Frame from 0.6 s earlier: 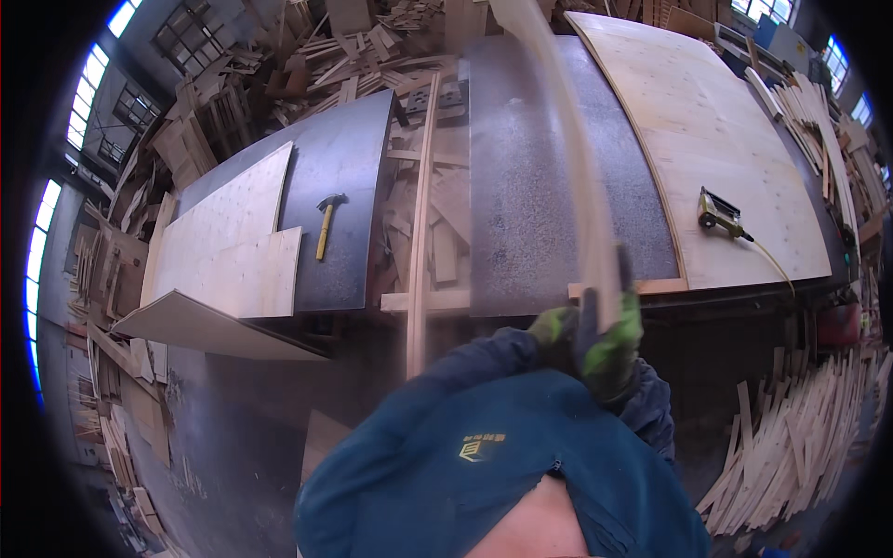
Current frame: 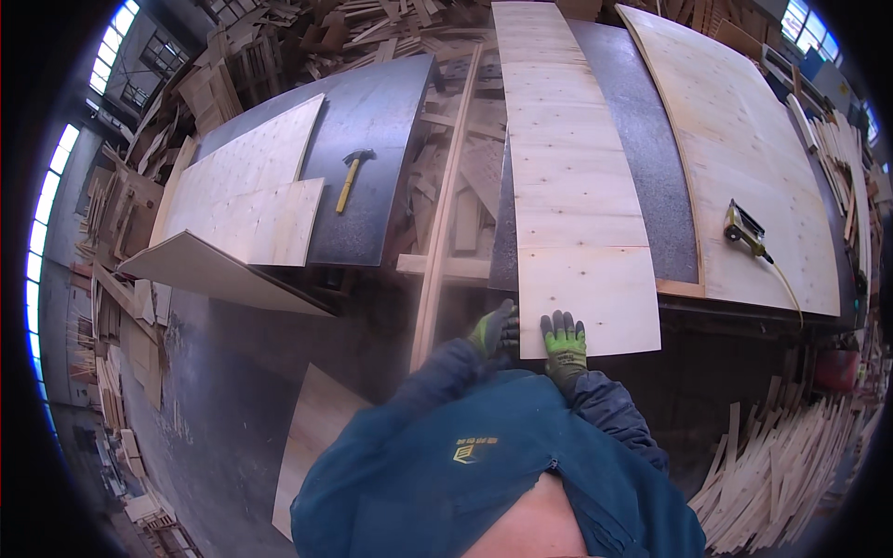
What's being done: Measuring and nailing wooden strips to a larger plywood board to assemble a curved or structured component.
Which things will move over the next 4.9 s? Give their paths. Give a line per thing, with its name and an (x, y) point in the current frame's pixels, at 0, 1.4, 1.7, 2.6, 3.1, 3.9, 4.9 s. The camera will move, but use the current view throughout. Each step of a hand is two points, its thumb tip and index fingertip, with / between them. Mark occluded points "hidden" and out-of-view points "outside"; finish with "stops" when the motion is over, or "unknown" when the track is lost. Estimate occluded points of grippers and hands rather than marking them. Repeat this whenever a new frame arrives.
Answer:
long narrow plywood panel: (569, 170) (637, 153) (625, 158) (671, 168) (678, 159) (682, 144) (671, 171)
left hand: (513, 298)/(522, 308) (574, 277)/(554, 274) (577, 289)/(568, 285) (601, 280)/(594, 283) (612, 267)/(605, 276) (613, 256)/(605, 263) (622, 255)/(604, 257)
right hand: (554, 355)/(551, 316) (622, 317)/(623, 314) (627, 324)/(614, 317) (726, 309)/(720, 299) (719, 302)/(714, 298) (735, 272)/(732, 267) (717, 292)/(704, 295)

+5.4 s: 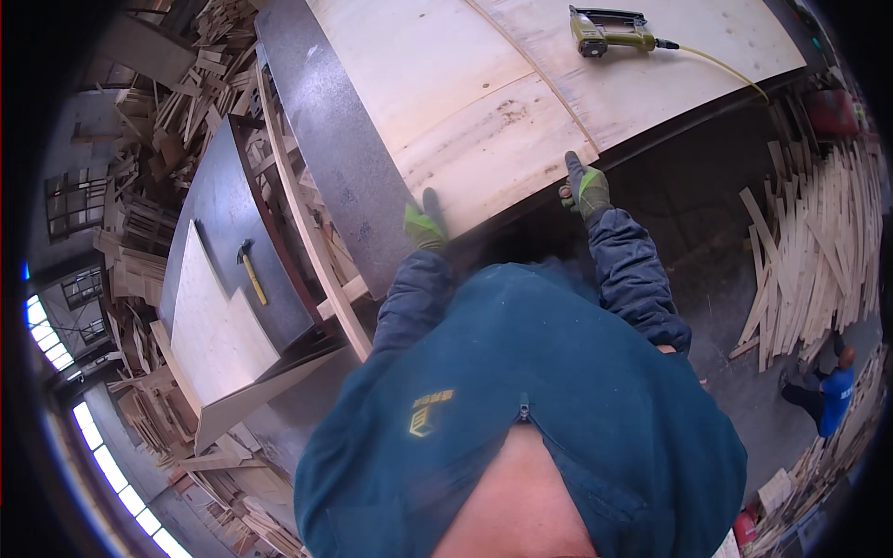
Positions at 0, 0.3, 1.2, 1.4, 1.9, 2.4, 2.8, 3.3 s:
long narrow plywood panel: (434, 70) (430, 68) (414, 53) (416, 51) (408, 38) (399, 29) (413, 50) (438, 53)
right hand: (576, 152)/(573, 178) (575, 149)/(570, 176) (574, 143)/(574, 172) (574, 143)/(573, 173) (559, 141)/(564, 175) (557, 130)/(568, 169) (579, 135)/(583, 161) (581, 139)/(579, 167)

